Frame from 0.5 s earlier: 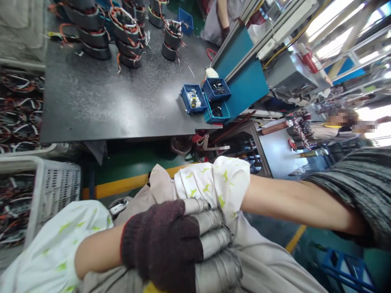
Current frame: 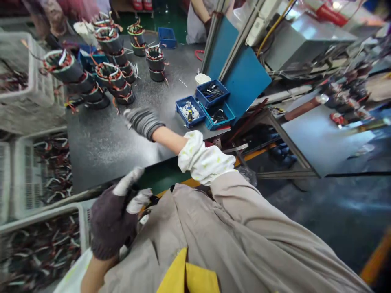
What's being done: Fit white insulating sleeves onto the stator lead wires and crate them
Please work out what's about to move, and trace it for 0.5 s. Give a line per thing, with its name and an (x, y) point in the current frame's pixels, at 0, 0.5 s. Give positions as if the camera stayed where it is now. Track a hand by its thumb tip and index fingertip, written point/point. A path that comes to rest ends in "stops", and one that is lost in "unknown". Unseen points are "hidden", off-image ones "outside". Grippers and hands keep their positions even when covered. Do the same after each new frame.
left hand: (141, 188)/(137, 169) (92, 176)/(93, 167)

